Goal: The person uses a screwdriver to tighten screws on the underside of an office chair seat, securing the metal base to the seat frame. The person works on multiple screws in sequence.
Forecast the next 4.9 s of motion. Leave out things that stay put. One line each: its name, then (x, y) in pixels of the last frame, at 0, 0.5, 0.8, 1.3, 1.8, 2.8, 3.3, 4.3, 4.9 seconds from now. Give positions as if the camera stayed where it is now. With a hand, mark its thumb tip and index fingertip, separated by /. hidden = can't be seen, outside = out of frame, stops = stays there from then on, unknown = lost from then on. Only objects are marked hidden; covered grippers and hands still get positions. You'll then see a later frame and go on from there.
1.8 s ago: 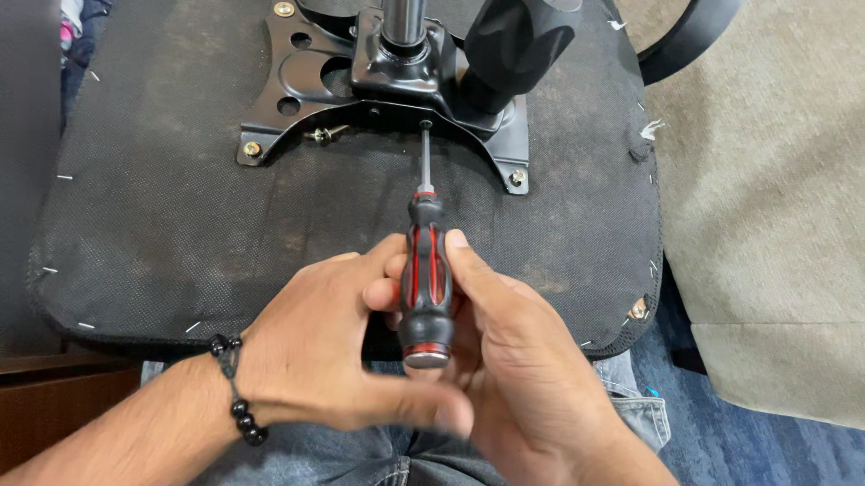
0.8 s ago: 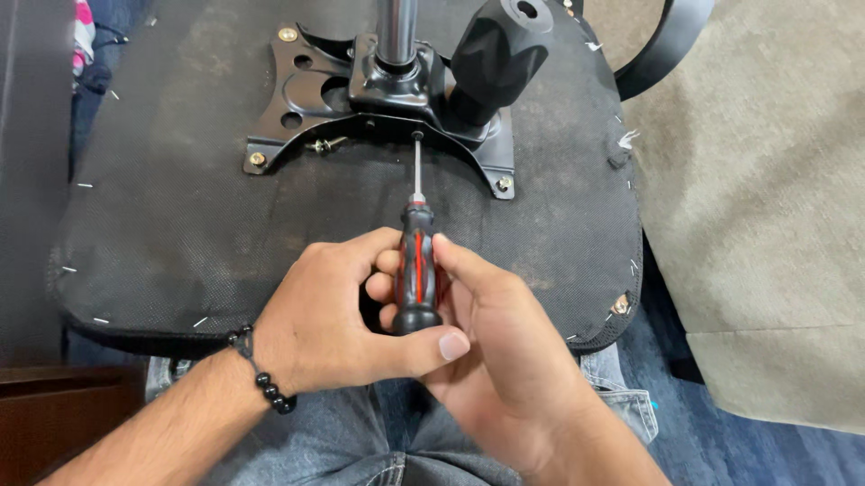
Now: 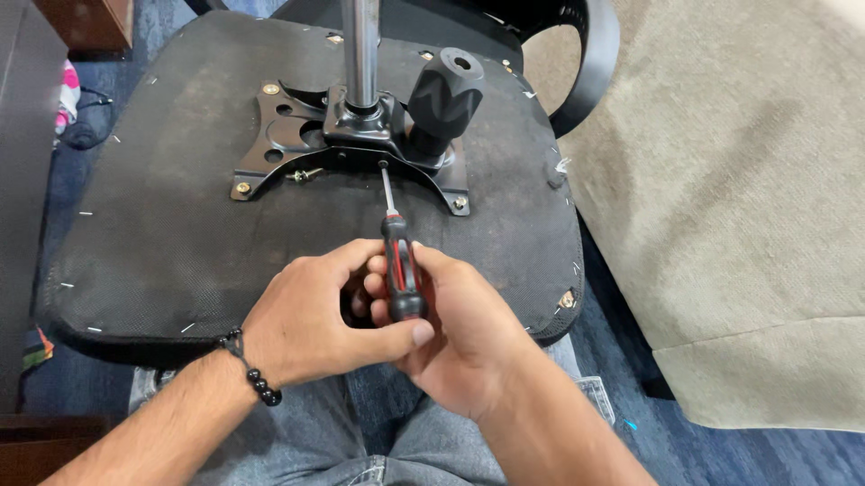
red and black screwdriver: (399, 254) (397, 249) (400, 268) (394, 253) (396, 247) (401, 241) (415, 231) (385, 234) (399, 228)
left hand: (422, 335)/(405, 269) (420, 326)/(404, 288) (419, 336)/(397, 276) (427, 338)/(398, 275) (426, 335)/(393, 281) (414, 333)/(372, 306) (443, 306)/(410, 287) (438, 306)/(403, 268) (429, 333)/(404, 266)
right hand: (410, 247)/(385, 273) (409, 228)/(370, 269) (397, 232)/(369, 277) (399, 222)/(372, 273) (411, 228)/(383, 272) (425, 208)/(391, 258) (442, 208)/(407, 253) (399, 199)/(389, 252) (418, 197)/(383, 228)

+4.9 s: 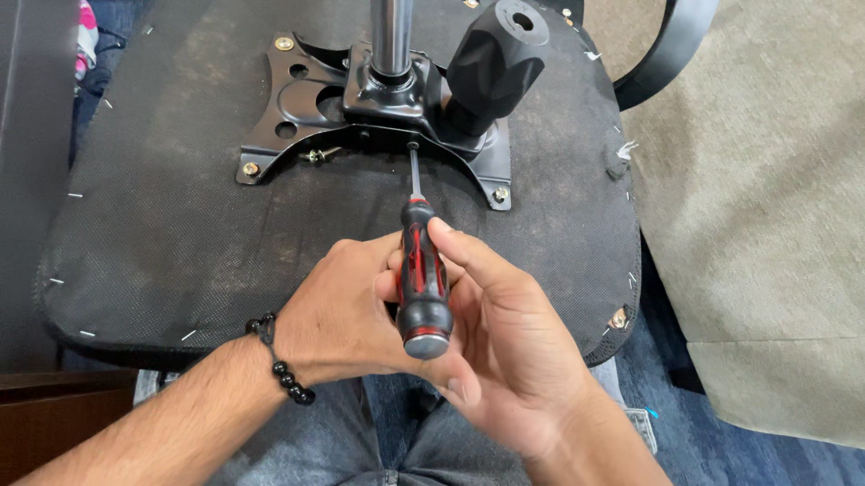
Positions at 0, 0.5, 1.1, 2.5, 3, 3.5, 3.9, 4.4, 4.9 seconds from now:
red and black screwdriver: (420, 254) (417, 249) (431, 257) (449, 275) (454, 270) (450, 273) (448, 259) (433, 290) (436, 288)
left hand: (454, 383)/(424, 291) (458, 368)/(428, 308) (474, 374)/(434, 309) (490, 389)/(426, 326) (485, 390)/(428, 318) (475, 374)/(418, 314) (473, 272)/(451, 302) (438, 217)/(424, 292) (446, 205)/(438, 271)
right hand: (446, 221)/(402, 260) (441, 205)/(406, 282) (446, 210)/(414, 294) (462, 240)/(433, 300) (471, 230)/(424, 287) (461, 241)/(430, 294) (485, 230)/(435, 284) (434, 235)/(411, 302) (445, 243)/(405, 299)

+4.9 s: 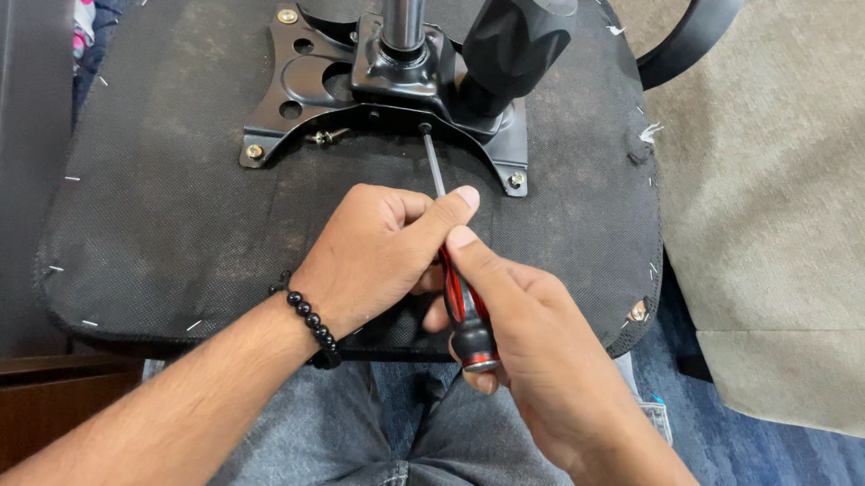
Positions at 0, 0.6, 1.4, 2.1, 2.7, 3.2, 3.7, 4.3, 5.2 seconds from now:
red and black screwdriver: (456, 281) (414, 296) (442, 289) (446, 282) (443, 265) (454, 260) (472, 279) (471, 275) (466, 294)
left hand: (468, 192)/(457, 262) (446, 180)/(446, 227) (465, 193)/(442, 249) (464, 193)/(440, 238) (467, 193)/(437, 234) (478, 199)/(438, 235) (480, 207)/(442, 234) (479, 208)/(455, 243) (478, 203)/(450, 254)
right hand: (467, 233)/(422, 292) (409, 251)/(412, 310) (452, 255)/(430, 307) (449, 256)/(445, 305) (431, 281)/(446, 297) (445, 271)/(457, 281) (481, 250)/(459, 242) (483, 222)/(436, 284) (463, 252)/(458, 301)

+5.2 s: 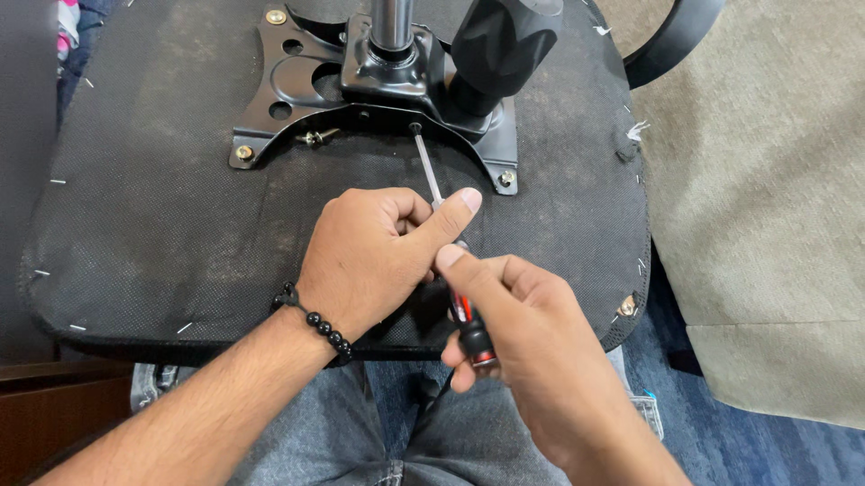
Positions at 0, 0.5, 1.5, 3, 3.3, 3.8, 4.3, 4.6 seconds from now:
red and black screwdriver: (457, 292) (457, 295) (459, 254) (449, 275) (449, 274) (443, 274) (448, 268) (442, 280)
left hand: (467, 201)/(440, 252) (471, 203)/(439, 259) (472, 202)/(445, 259) (466, 197)/(440, 264) (465, 203)/(431, 266) (459, 195)/(433, 256) (454, 187)/(438, 254) (459, 195)/(430, 260)
right hand: (453, 250)/(448, 299) (460, 262)/(458, 300) (454, 261)/(449, 318) (463, 254)/(427, 297) (462, 256)/(417, 297) (459, 251)/(416, 302) (469, 252)/(427, 287) (456, 259)/(441, 296)

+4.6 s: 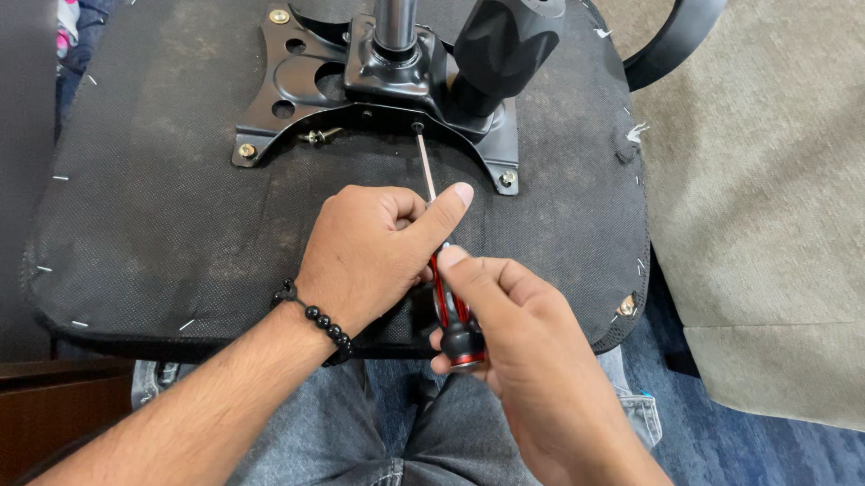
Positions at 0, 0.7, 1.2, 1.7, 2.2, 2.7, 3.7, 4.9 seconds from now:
red and black screwdriver: (443, 278) (449, 282) (456, 253) (460, 247) (451, 280) (459, 269) stops
left hand: (461, 193)/(431, 259) (463, 195)/(437, 257) (463, 202)/(428, 263) (465, 202)/(440, 265) (472, 206)/(446, 265) (474, 199)/(450, 263) (470, 207)/(446, 271) (461, 209)/(443, 256)
right hand: (457, 257)/(441, 294) (452, 258)/(438, 295) (446, 265)/(456, 306) (448, 254)/(445, 295) (461, 244)/(452, 302) (472, 239)/(426, 281) (475, 238)/(440, 292) (428, 325)/(461, 247)

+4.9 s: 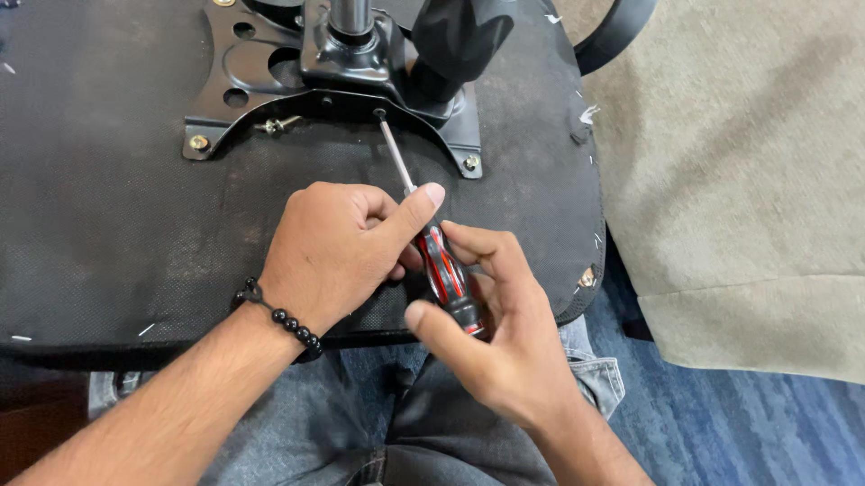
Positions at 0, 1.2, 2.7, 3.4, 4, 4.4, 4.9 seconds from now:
red and black screwdriver: (435, 250) (428, 241) (404, 224) (418, 234) (409, 251) (443, 246) (438, 244)
left hand: (435, 193)/(420, 241) (415, 187)/(409, 219) (378, 153)/(380, 198) (407, 166)/(398, 197) (412, 181)/(409, 228) (428, 178)/(404, 263) (444, 181)/(432, 266)
right hand: (411, 309)/(438, 231) (409, 274)/(453, 262) (388, 231)/(406, 248) (419, 240)/(420, 238) (396, 309)/(441, 261) (451, 234)/(405, 231) (473, 253)/(412, 272)

